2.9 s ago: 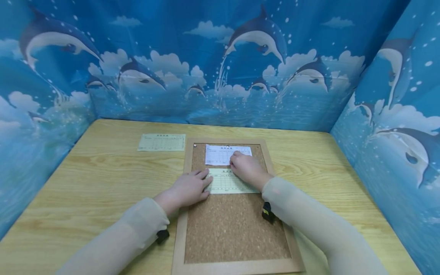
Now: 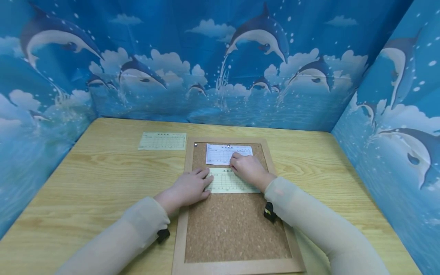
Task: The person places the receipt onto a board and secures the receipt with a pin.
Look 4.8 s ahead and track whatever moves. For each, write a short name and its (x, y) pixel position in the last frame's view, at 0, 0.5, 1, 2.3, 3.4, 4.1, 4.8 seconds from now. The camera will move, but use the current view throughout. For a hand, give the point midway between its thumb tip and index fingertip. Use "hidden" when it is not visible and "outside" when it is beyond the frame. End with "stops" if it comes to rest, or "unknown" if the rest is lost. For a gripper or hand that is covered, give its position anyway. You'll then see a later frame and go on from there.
right hand: (231, 166) (231, 167) (232, 167) (232, 167) (234, 168) (234, 175) (234, 175)

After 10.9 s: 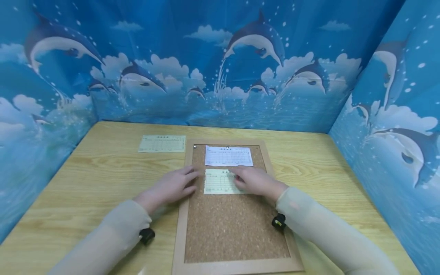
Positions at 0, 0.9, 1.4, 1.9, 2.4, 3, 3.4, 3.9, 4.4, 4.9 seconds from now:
left hand: (198, 180) (159, 156) (154, 150) (152, 148) (148, 144) (148, 146) (148, 147) (147, 149) (145, 149) (136, 145)
right hand: (230, 174) (200, 169) (182, 163) (178, 157) (175, 154) (171, 159) (172, 157) (171, 160) (172, 157) (174, 148)

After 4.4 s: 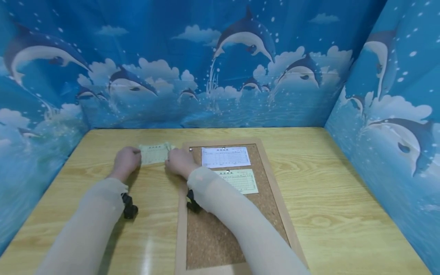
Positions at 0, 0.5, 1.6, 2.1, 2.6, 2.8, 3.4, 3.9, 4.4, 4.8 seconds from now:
pale green paper receipt: (155, 154) (153, 153) (146, 153) (148, 157) (147, 163) (149, 164) (156, 163) (162, 164) (166, 165) (170, 167)
left hand: (139, 155) (130, 151) (123, 152) (125, 154) unknown
right hand: (167, 162) (168, 152) (169, 148) (172, 148) (172, 152) (172, 154) (181, 153) (187, 154) (192, 156) (196, 159)

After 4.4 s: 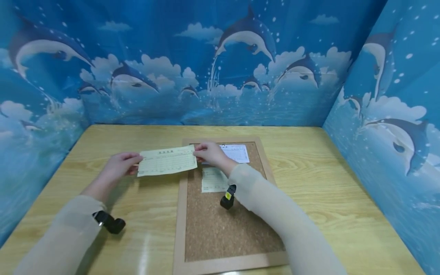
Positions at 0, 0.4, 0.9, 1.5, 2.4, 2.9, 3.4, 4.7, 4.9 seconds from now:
pale green paper receipt: (167, 161) (171, 163) (181, 165) (194, 168) (212, 180) (219, 187) (224, 195) (232, 210) (232, 210)
left hand: (140, 156) (144, 158) (154, 159) (167, 162) (184, 175) (191, 181) (196, 190) (202, 207) (202, 206)
right hand: (192, 153) (196, 156) (206, 157) (219, 161) (236, 173) (244, 181) (249, 188) (254, 201) (254, 200)

